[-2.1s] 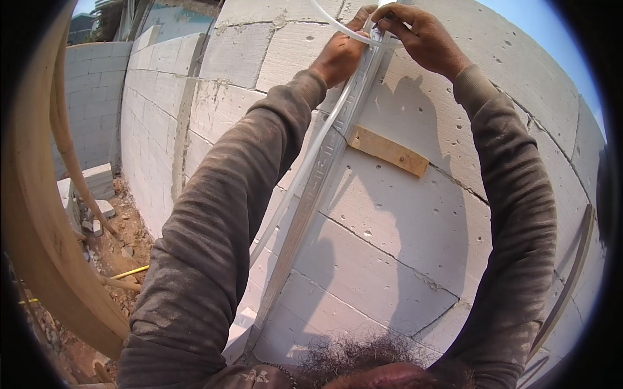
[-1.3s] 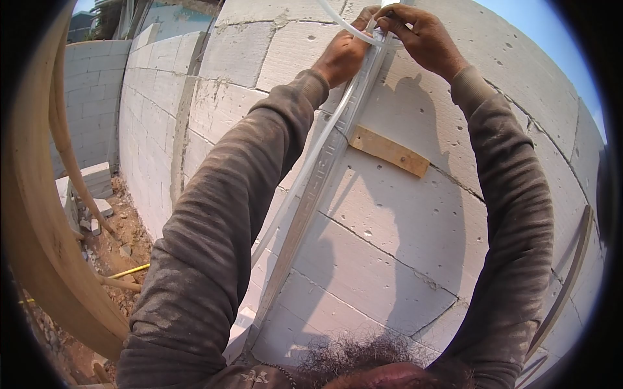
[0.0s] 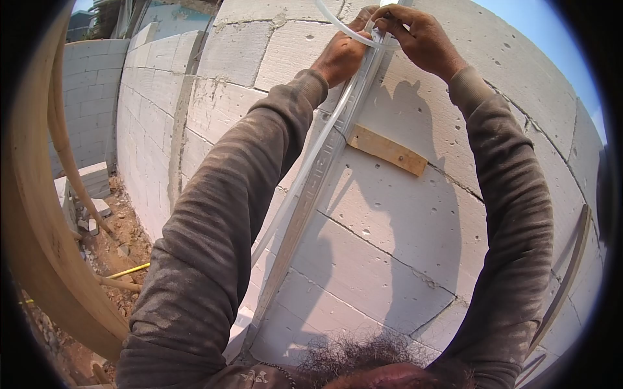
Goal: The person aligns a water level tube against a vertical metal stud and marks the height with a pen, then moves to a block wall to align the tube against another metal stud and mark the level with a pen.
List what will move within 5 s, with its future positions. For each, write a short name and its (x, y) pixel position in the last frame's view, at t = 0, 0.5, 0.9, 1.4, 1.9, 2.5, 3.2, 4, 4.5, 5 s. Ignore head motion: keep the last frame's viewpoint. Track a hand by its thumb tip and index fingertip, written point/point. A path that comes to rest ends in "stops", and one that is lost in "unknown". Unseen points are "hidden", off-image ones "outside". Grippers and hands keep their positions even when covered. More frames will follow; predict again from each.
left hand: (369, 35)/(382, 11) (370, 37)/(383, 14) (368, 41)/(381, 21) (367, 48)/(379, 32) (364, 52)/(375, 40) (361, 56)/(371, 48) (360, 57)/(371, 48) (371, 48)/(380, 32) (372, 43)/(382, 25) (371, 38)/(385, 20)

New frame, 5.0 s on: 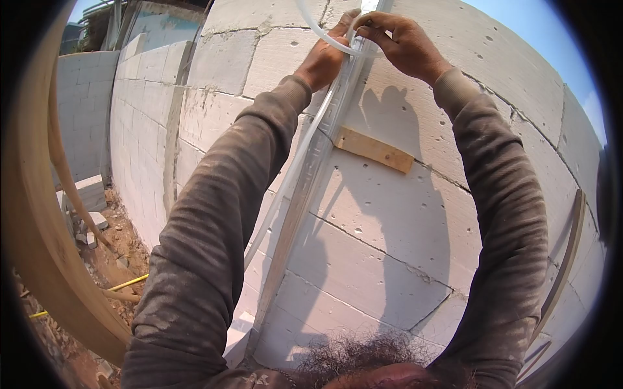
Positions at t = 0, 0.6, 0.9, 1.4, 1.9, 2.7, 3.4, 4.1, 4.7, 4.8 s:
left hand: (352, 42)/(365, 22) (351, 43)/(363, 22) (351, 43)/(363, 20) (351, 44)/(362, 19) (349, 44)/(359, 16) (347, 39)/(358, 14) (345, 39)/(361, 22) (350, 38)/(357, 12) stops

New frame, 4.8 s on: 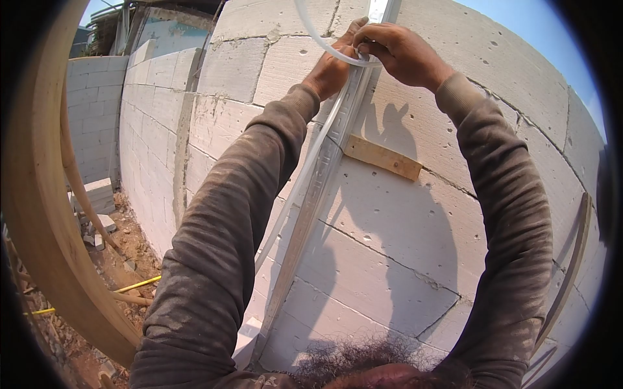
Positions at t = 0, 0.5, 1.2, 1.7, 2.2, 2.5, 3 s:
left hand: (355, 46)/(364, 23) (358, 44)/(368, 28) (357, 46)/(368, 31) (357, 46)/(367, 31) (356, 50)/(371, 41) stops

